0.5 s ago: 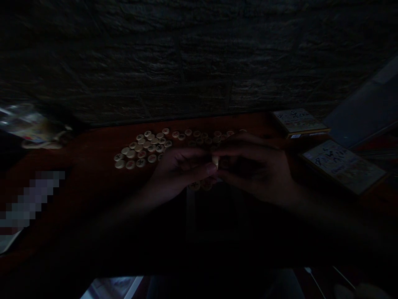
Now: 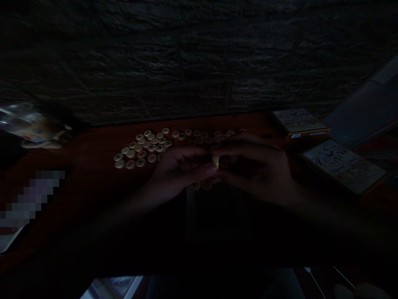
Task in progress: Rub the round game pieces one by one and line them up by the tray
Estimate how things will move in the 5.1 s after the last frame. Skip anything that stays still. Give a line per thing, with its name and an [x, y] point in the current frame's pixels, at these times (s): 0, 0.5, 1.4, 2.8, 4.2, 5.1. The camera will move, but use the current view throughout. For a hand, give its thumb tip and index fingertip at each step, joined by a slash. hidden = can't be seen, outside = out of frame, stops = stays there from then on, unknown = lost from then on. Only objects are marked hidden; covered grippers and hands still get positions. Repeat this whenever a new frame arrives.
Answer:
left hand: [220, 170]/[222, 160] [217, 174]/[218, 160] [217, 168]/[216, 157] [218, 166]/[214, 157] [220, 176]/[223, 160] [218, 172]/[220, 156]
right hand: [215, 177]/[212, 156] [215, 177]/[212, 156] [217, 174]/[212, 154] [216, 162]/[211, 154] [210, 172]/[217, 166] [214, 168]/[215, 163]

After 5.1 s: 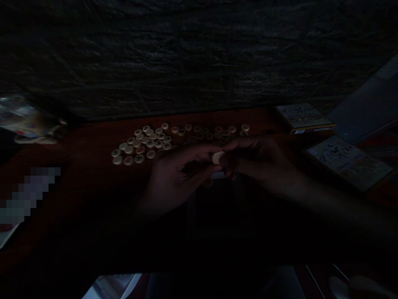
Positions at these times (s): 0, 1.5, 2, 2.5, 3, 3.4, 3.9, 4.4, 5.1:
round wooden game piece with red character: [218, 158] [211, 157] [215, 154] [216, 154] [217, 155] [213, 171] [209, 178] stops
left hand: [219, 169]/[223, 151] [212, 168]/[212, 153] [214, 162]/[218, 147] [220, 161]/[223, 148] [219, 156]/[218, 149] [203, 141]/[208, 145] [208, 147]/[211, 153] [208, 151]/[214, 156] [207, 151]/[212, 157]
right hand: [216, 164]/[217, 158] [216, 159]/[215, 155] [222, 156]/[218, 143] [218, 167]/[213, 149] [221, 166]/[214, 155] [219, 183]/[214, 174] [217, 185]/[210, 184] [214, 183]/[206, 182] [216, 185]/[208, 183]

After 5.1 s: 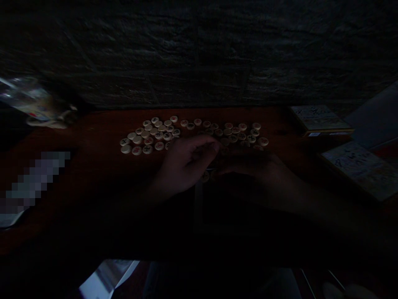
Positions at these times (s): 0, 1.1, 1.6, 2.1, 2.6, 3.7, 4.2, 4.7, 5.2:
left hand: [219, 146]/[223, 153] [198, 131]/[205, 134] [199, 132]/[206, 137] [199, 132]/[205, 137] [201, 131]/[205, 138] [191, 133]/[198, 132] [191, 134]/[198, 132] [197, 134]/[203, 131] [199, 138]/[207, 137]
right hand: [225, 182]/[217, 179] [242, 144]/[236, 147] [240, 146]/[235, 153] [238, 144]/[235, 151] [240, 146]/[236, 152] [241, 143]/[236, 151] [262, 121]/[251, 120] [264, 119]/[253, 122] [241, 136]/[237, 132]

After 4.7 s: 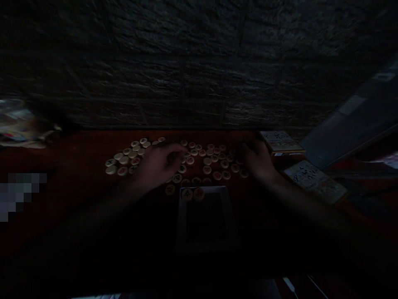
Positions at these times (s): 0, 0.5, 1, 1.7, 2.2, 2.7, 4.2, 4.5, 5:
round wooden game piece with black character: hidden hidden hidden [206, 166] [204, 165] [209, 171] stops
left hand: [182, 155]/[188, 152] [185, 159]/[191, 157] [187, 159]/[192, 158] [206, 165]/[207, 162] [209, 170]/[211, 165] [210, 178]/[217, 172] [210, 179]/[221, 168] [210, 178]/[220, 167] [210, 176]/[220, 164]
right hand: [238, 142]/[230, 144] [221, 156]/[218, 153] [212, 162]/[214, 157] [208, 177]/[199, 163] [210, 170]/[203, 162] [206, 175]/[211, 169] stops

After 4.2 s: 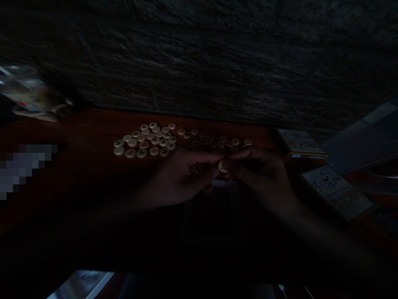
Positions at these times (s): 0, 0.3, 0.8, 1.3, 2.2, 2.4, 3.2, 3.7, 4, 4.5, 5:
left hand: [223, 172]/[236, 162] [223, 171]/[235, 161] [223, 169]/[235, 158] [225, 171]/[233, 158] [222, 168]/[231, 155] [224, 168]/[231, 156] [222, 165]/[224, 167] [224, 177]/[230, 156] [227, 178]/[236, 161] [224, 166]/[232, 153] [222, 159]/[225, 151]
right hand: [221, 167]/[227, 163] [221, 170]/[227, 162] [224, 167]/[227, 160] [223, 170]/[229, 163] [219, 174]/[227, 162] [221, 174]/[227, 161] [221, 172]/[226, 163] [222, 169]/[225, 163] [218, 176]/[223, 163] [223, 171]/[224, 153] [228, 160]/[226, 152]

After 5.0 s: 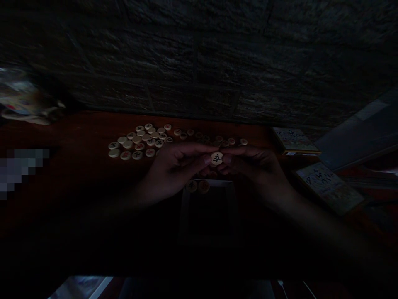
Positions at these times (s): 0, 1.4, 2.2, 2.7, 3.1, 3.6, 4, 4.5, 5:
round wooden game piece with black character: [216, 159] [216, 161] [218, 166] [217, 168] [218, 167] [218, 168] [218, 163] stops
left hand: [217, 159]/[221, 151] [219, 166]/[220, 155] [222, 177]/[221, 169] [218, 170]/[219, 165] [222, 173]/[220, 169] [215, 168]/[223, 165] [221, 172]/[219, 158] [218, 166]/[220, 154] [217, 164]/[221, 159]
right hand: [223, 160]/[221, 152] [219, 168]/[220, 157] [214, 170]/[222, 165] [215, 176]/[220, 165] [214, 176]/[221, 165] [214, 179]/[223, 167] [217, 173]/[220, 160] [216, 173]/[219, 158] [218, 168]/[220, 160]

